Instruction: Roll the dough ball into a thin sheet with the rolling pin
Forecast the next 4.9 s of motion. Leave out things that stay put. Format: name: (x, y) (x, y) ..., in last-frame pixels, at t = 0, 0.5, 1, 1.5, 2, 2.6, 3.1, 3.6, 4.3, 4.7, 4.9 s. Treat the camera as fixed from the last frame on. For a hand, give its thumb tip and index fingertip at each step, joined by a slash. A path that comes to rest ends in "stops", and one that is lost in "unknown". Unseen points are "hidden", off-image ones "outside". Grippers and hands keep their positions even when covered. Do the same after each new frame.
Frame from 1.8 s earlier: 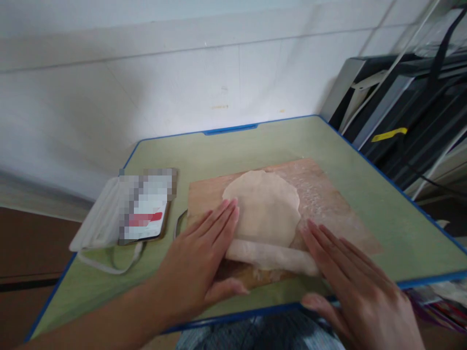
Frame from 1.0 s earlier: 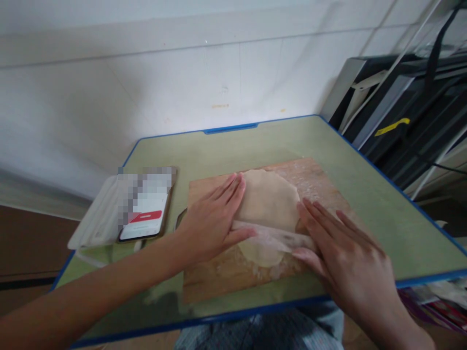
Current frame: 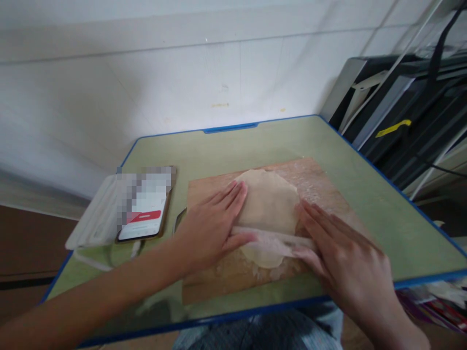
floured wooden rolling pin: (266, 241) (265, 240) (263, 243) (264, 247) (267, 258) (268, 258) (269, 261) (270, 271) (267, 248) (268, 260) (270, 244)
left hand: (260, 241)/(246, 189) (260, 236)/(249, 189) (260, 245)/(253, 199) (262, 247)/(255, 201) (266, 300)/(249, 221) (265, 269)/(237, 214) (264, 272)/(237, 219) (269, 317)/(243, 238) (263, 253)/(237, 206) (276, 279)/(241, 219) (265, 249)/(237, 202)
right hand: (293, 248)/(298, 210) (297, 246)/(300, 209) (297, 255)/(303, 214) (297, 266)/(301, 222) (302, 277)/(303, 233) (305, 247)/(299, 218) (311, 246)/(300, 220) (313, 269)/(304, 231) (301, 232)/(294, 209) (305, 254)/(298, 220) (301, 225)/(293, 199)

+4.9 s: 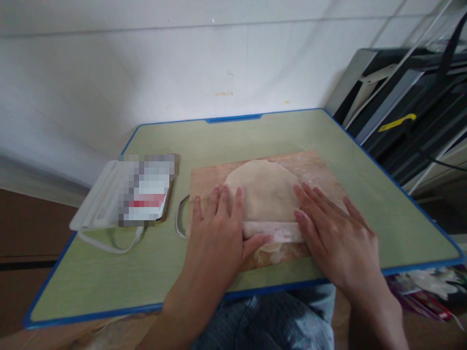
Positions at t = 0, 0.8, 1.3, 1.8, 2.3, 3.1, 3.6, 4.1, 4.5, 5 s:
floured wooden rolling pin: (270, 231) (267, 252) (267, 251) (267, 247) (265, 243) (269, 203) (266, 206) (267, 209) (267, 217) (267, 218)
left hand: (264, 236)/(239, 191) (275, 290)/(250, 221) (270, 286)/(251, 223) (265, 270)/(248, 213) (262, 265)/(244, 211) (264, 181)/(263, 157) (260, 186)/(261, 160) (259, 189)/(258, 160) (256, 202)/(256, 169) (258, 201)/(255, 169)
right hand: (301, 214)/(295, 189) (310, 253)/(301, 218) (307, 248)/(298, 217) (303, 238)/(294, 214) (301, 238)/(295, 211) (303, 206)/(297, 184) (296, 216)/(296, 185) (293, 218)/(295, 186) (294, 229)/(298, 192) (293, 237)/(299, 200)

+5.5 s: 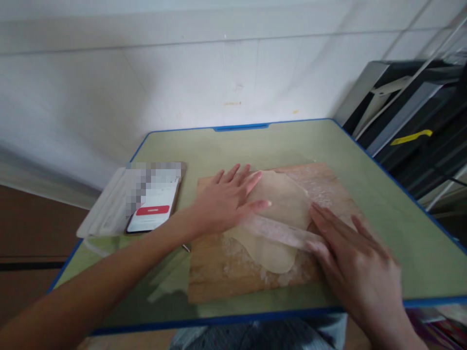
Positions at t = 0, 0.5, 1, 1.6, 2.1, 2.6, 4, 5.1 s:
floured wooden rolling pin: (276, 230) (273, 232) (274, 232) (275, 233) (274, 239) (274, 246) (262, 262) (270, 257)
left hand: (266, 204)/(259, 174) (264, 195)/(260, 172) (262, 197)/(258, 174) (269, 195)/(260, 173) (271, 201)/(263, 173) (267, 205)/(261, 174) (256, 220)/(254, 187) (256, 214)/(254, 185)
right hand: (309, 244)/(312, 213) (306, 257)/(311, 221) (306, 253)/(309, 220) (305, 258)/(310, 224) (301, 279)/(307, 234) (300, 286)/(306, 241) (286, 315)/(290, 267) (296, 286)/(297, 246)

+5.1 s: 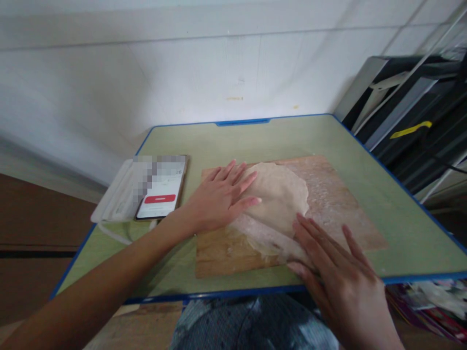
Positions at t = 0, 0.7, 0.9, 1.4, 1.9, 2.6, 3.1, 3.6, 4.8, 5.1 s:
floured wooden rolling pin: (269, 239) (267, 247) (275, 234) (271, 222) (279, 230) (275, 225) (275, 227) (274, 228) (278, 232) (279, 235)
left hand: (256, 202)/(254, 176) (229, 256)/(238, 233) (248, 249)/(248, 238) (256, 242)/(256, 215) (277, 265)/(259, 219) (274, 260)/(260, 211) (272, 259)/(259, 211) (273, 257)/(259, 208) (277, 259)/(269, 206) (279, 259)/(271, 208)
right hand: (291, 263)/(293, 229) (307, 255)/(301, 239) (316, 228)/(305, 215) (277, 174)/(269, 160) (293, 189)/(283, 168) (275, 177)/(271, 156) (278, 178)/(273, 158) (282, 179)/(276, 160) (287, 188)/(280, 165) (290, 189)/(282, 168)

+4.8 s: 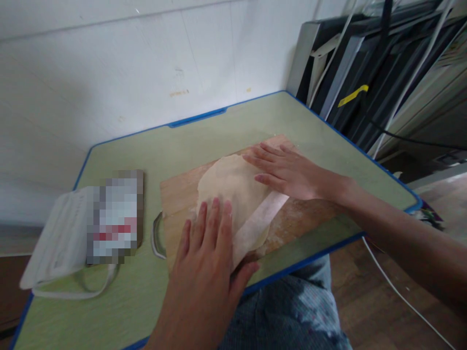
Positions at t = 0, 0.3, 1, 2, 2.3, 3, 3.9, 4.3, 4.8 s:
floured wooden rolling pin: (252, 228) (254, 232) (252, 233) (251, 231) (256, 233) (261, 248) (252, 258) stops
left hand: (256, 257)/(235, 206) (258, 257)/(238, 207) (261, 261)/(230, 204) (253, 252)/(222, 197) (260, 255)/(231, 199) (265, 273)/(249, 214) (257, 179)/(254, 163) (258, 170)/(244, 158) (256, 167)/(233, 164)
right hand: (253, 180)/(243, 157) (256, 180)/(245, 159) (257, 184)/(247, 161) (258, 183)/(247, 160) (271, 187)/(257, 163) (299, 244)/(288, 213) (302, 238)/(291, 216) stops

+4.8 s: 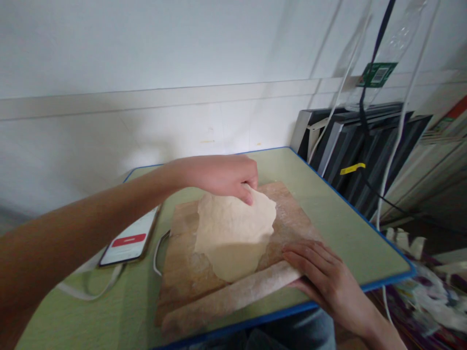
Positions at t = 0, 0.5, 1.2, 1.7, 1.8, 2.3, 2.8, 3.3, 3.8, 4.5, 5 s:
floured wooden rolling pin: (237, 294) (240, 296) (241, 272) (247, 231) (248, 230) (253, 231) (254, 235) (254, 235) (257, 233) (253, 234) (258, 236)
flat round dough sheet: (235, 231) (261, 210) (246, 227) (254, 228) stops
left hand: (252, 207)/(234, 202) (239, 200)/(232, 208) (219, 237)/(207, 255) (227, 253)/(233, 222) (235, 250)/(240, 217) (243, 234)/(240, 205) (242, 239)/(239, 205) (244, 244)/(242, 209) (244, 252)/(246, 219) (243, 251)/(241, 214) (242, 247)/(242, 220)
right hand: (290, 282)/(282, 260) (291, 284)/(284, 262) (293, 261)/(288, 242) (278, 216)/(267, 200) (273, 211)/(264, 197) (276, 215)/(268, 199) (282, 224)/(267, 203) (283, 224)/(268, 203) unknown

